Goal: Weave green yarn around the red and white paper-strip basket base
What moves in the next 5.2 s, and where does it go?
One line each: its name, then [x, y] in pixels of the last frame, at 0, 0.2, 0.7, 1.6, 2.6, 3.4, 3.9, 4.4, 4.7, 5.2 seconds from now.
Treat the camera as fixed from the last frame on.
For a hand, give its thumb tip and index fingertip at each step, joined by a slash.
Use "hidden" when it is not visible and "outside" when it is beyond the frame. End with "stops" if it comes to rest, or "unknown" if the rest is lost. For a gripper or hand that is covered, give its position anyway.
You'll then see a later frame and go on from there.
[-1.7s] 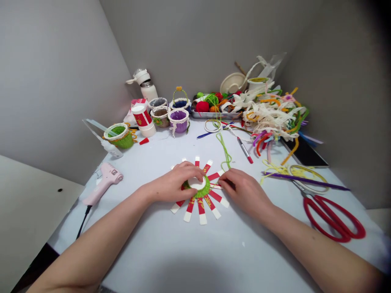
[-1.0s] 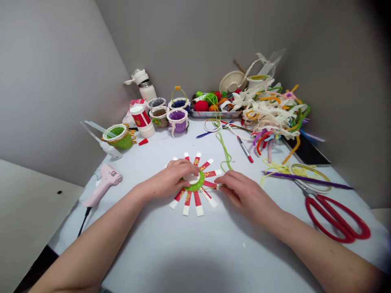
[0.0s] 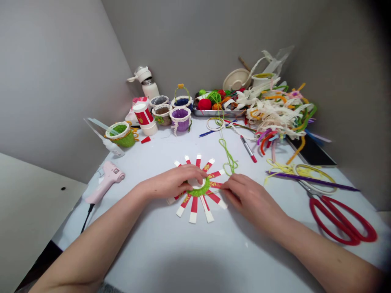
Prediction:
green yarn strand: [231, 167] [231, 166] [230, 166] [236, 179] [231, 163] [238, 184] [231, 163] stops
left hand: [190, 184]/[203, 188] [196, 190]/[208, 194] [207, 195]/[207, 179] [198, 186]/[204, 178] [207, 196]/[210, 181] [192, 189]/[203, 184] [192, 190]/[203, 185] [202, 191]/[206, 179] [199, 187]/[207, 179] [189, 188]/[203, 185]
right hand: [225, 190]/[222, 195] [224, 185]/[222, 191] [222, 185]/[221, 190] [231, 214]/[232, 225] [223, 183]/[223, 189] [236, 222]/[232, 233] [226, 182]/[225, 188] [225, 178]/[223, 183] [225, 178]/[223, 183] [225, 185]/[219, 189]

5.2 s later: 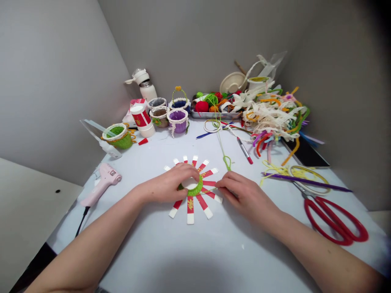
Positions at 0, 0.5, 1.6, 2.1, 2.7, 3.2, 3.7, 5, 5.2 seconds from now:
green yarn strand: [228, 164] [230, 176] [247, 172] [244, 173] [229, 164] [243, 174] [242, 173] stops
left hand: [186, 190]/[200, 187] [189, 191]/[199, 185] [188, 193]/[201, 191] [187, 193]/[200, 191] [188, 193]/[199, 190] [189, 193]/[202, 185] [186, 188]/[203, 182] [192, 195]/[207, 191] [200, 197]/[207, 187]
right hand: [221, 186]/[216, 191] [226, 208]/[224, 218] [248, 167]/[241, 164] [252, 175]/[236, 170] [219, 182]/[214, 183] [214, 184]/[215, 190] [217, 194]/[213, 200] [222, 182]/[221, 188] [222, 183]/[220, 188]

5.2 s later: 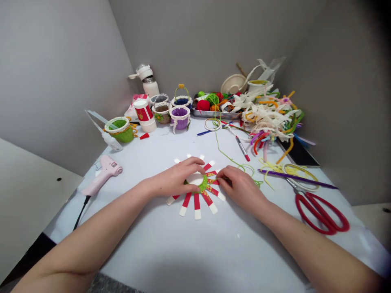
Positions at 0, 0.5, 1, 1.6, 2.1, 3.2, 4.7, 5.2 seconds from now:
left hand: [200, 189]/[207, 180] [188, 184]/[204, 180] [190, 184]/[204, 179] [190, 184]/[205, 183] [198, 186]/[204, 175] [187, 181]/[202, 179] stops
right hand: [221, 178]/[219, 182] [218, 191]/[215, 198] [227, 213]/[229, 222] [222, 175]/[220, 179] [222, 176]/[220, 180] [225, 197]/[225, 207] [225, 211]/[230, 223] [229, 205]/[225, 213]

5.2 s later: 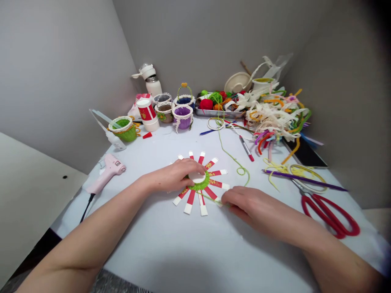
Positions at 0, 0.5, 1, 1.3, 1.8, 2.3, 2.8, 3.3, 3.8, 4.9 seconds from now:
green yarn strand: [241, 171] [241, 172] [241, 171] [239, 164] [238, 162] [241, 171] [241, 172] [243, 172] [240, 172] [237, 159]
left hand: [191, 181]/[205, 178] [192, 182]/[205, 179] [193, 181]/[205, 179] [193, 184]/[208, 184] [206, 192]/[213, 179] [193, 184]/[207, 182] [192, 182]/[206, 181] [190, 183]/[205, 184] [190, 184]/[204, 184] [200, 189]/[205, 183]
right hand: [232, 205]/[228, 213] [236, 210]/[241, 225] [237, 201]/[238, 214] [231, 182]/[230, 190] [225, 178]/[222, 183] [222, 193]/[216, 199] [237, 208]/[238, 220] [238, 207]/[239, 219] [244, 212]/[231, 213] [222, 172]/[218, 175]

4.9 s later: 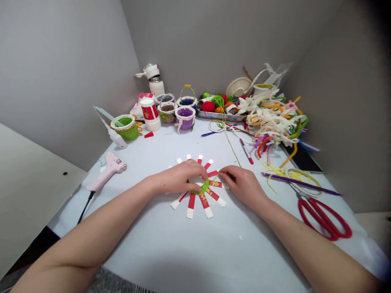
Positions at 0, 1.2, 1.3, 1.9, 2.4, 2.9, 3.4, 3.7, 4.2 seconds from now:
green yarn strand: [238, 161] [242, 177] [242, 177] [242, 174] [239, 163] [239, 162] [243, 176] [242, 177] [242, 170]
left hand: [201, 190]/[207, 184] [188, 182]/[205, 183] [188, 182]/[204, 184] [191, 183]/[204, 185] [201, 192]/[209, 185] [200, 188]/[207, 178] [191, 182]/[204, 182] stops
right hand: [222, 174]/[219, 176] [229, 204]/[227, 216] unknown

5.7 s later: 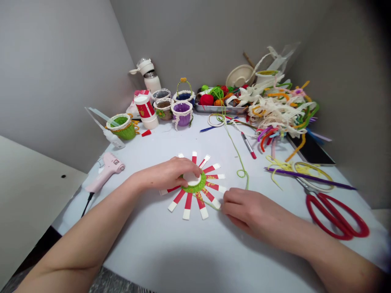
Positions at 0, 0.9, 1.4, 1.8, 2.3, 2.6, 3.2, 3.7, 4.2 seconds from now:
red and white paper-strip basket base: [193, 181] [198, 185] [198, 183] [195, 181] [195, 181] [196, 183] [201, 185] [195, 180] [195, 181]
green yarn strand: [242, 173] [241, 162] [241, 162] [242, 173] [240, 174] [238, 163] [238, 161] [239, 162] [241, 178]
left hand: [186, 180]/[200, 181] [197, 191]/[207, 187] [198, 188]/[206, 178] [190, 181]/[202, 179] [192, 182]/[202, 181] [193, 184]/[203, 184] [205, 193]/[209, 181] [188, 181]/[203, 176] [189, 182]/[202, 177]
right hand: [229, 208]/[229, 220] [225, 179]/[223, 184] [224, 180]/[222, 185] [228, 197]/[226, 207] [236, 206]/[235, 216] [227, 186]/[225, 192] [224, 179]/[221, 184] [225, 187]/[218, 191] [233, 209]/[235, 219]

